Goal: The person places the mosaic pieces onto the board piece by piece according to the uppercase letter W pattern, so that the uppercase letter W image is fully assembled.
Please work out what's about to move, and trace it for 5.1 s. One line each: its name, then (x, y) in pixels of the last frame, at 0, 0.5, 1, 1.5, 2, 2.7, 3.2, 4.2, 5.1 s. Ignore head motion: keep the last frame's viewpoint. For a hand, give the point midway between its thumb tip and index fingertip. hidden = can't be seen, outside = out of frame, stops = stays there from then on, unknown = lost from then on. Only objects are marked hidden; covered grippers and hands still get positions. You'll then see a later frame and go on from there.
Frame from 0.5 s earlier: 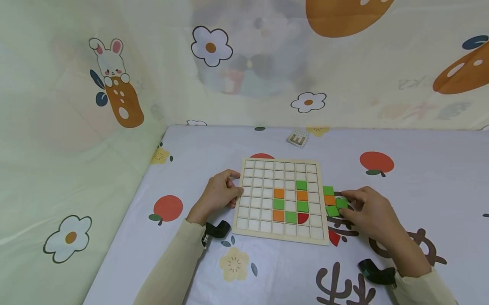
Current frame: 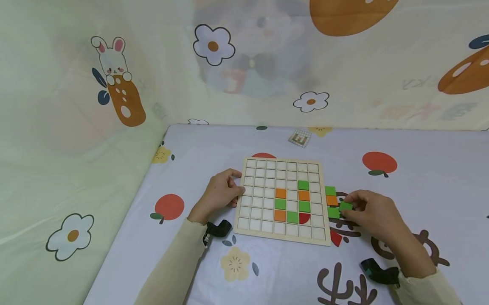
green square tile: (346, 206) (342, 205) (337, 208) (316, 208) (293, 208) (278, 209) (272, 211) (267, 213) (267, 213)
right hand: (347, 207) (345, 202) (342, 208) (323, 208) (300, 208) (285, 211) (279, 211) stops

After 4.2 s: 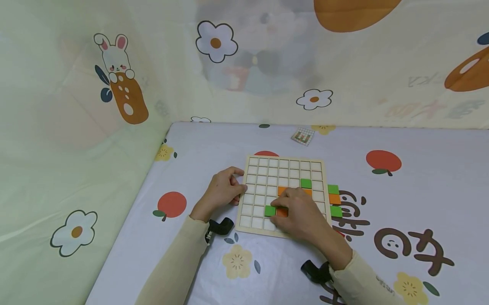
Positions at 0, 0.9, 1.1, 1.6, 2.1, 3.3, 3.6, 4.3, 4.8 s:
red quarter-circle tile: (342, 235) (342, 235) (342, 235) hidden hidden hidden (350, 249) (351, 250) (333, 246)
right hand: (278, 210) (278, 210) (278, 210) (280, 210) (298, 203) (341, 241) (349, 245) (354, 249) (338, 243)

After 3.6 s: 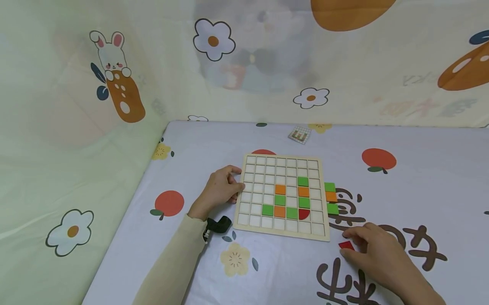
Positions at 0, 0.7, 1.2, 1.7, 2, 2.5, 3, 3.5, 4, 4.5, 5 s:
red quarter-circle tile: (346, 246) (347, 246) (330, 243) (308, 237) (304, 237) (293, 228) (268, 210) (259, 208) stops
right hand: (346, 242) (351, 246) (334, 239) (312, 236) (309, 239) (299, 229) (275, 212) (267, 209) stops

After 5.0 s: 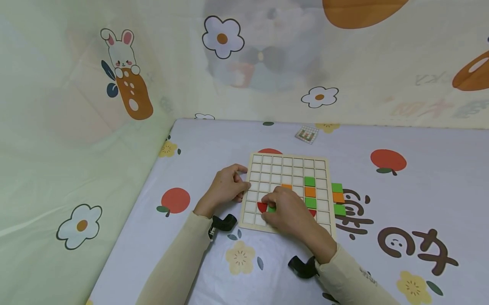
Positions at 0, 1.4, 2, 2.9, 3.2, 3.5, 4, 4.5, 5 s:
green square tile: (337, 188) (337, 188) (337, 188) (338, 188) (339, 190) (336, 190) (337, 187) (339, 188) (321, 182)
right hand: (270, 208) (278, 199) (328, 187) (340, 190) (342, 190) (344, 188) (341, 186) (342, 189) (326, 183)

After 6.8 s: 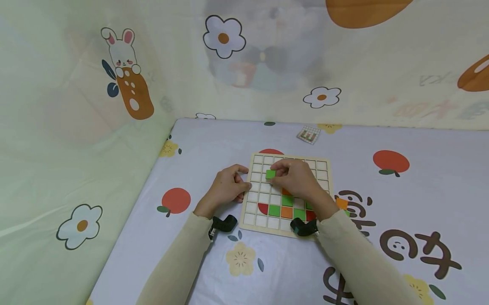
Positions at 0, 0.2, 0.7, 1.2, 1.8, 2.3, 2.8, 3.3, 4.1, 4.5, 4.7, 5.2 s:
right hand: (277, 175) (275, 175) (274, 176) (273, 177) (273, 177) (274, 176) (276, 176) (313, 183) (344, 206) (345, 208) (345, 208) (344, 202)

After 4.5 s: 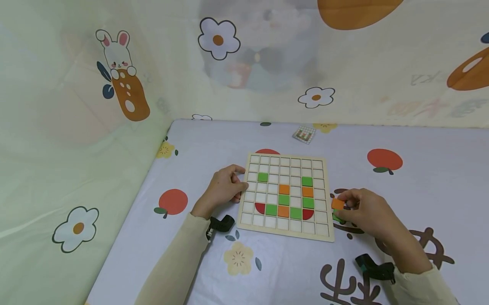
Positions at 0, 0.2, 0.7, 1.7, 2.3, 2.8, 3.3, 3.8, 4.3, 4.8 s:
orange square tile: (338, 204) (337, 206) (335, 202) (322, 199) (302, 192) (286, 190) (276, 188) (267, 187) (263, 186) (262, 186)
right hand: (340, 206) (340, 206) (339, 200) (326, 200) (308, 194) (293, 192) (283, 189) (275, 188) (270, 188) (269, 187)

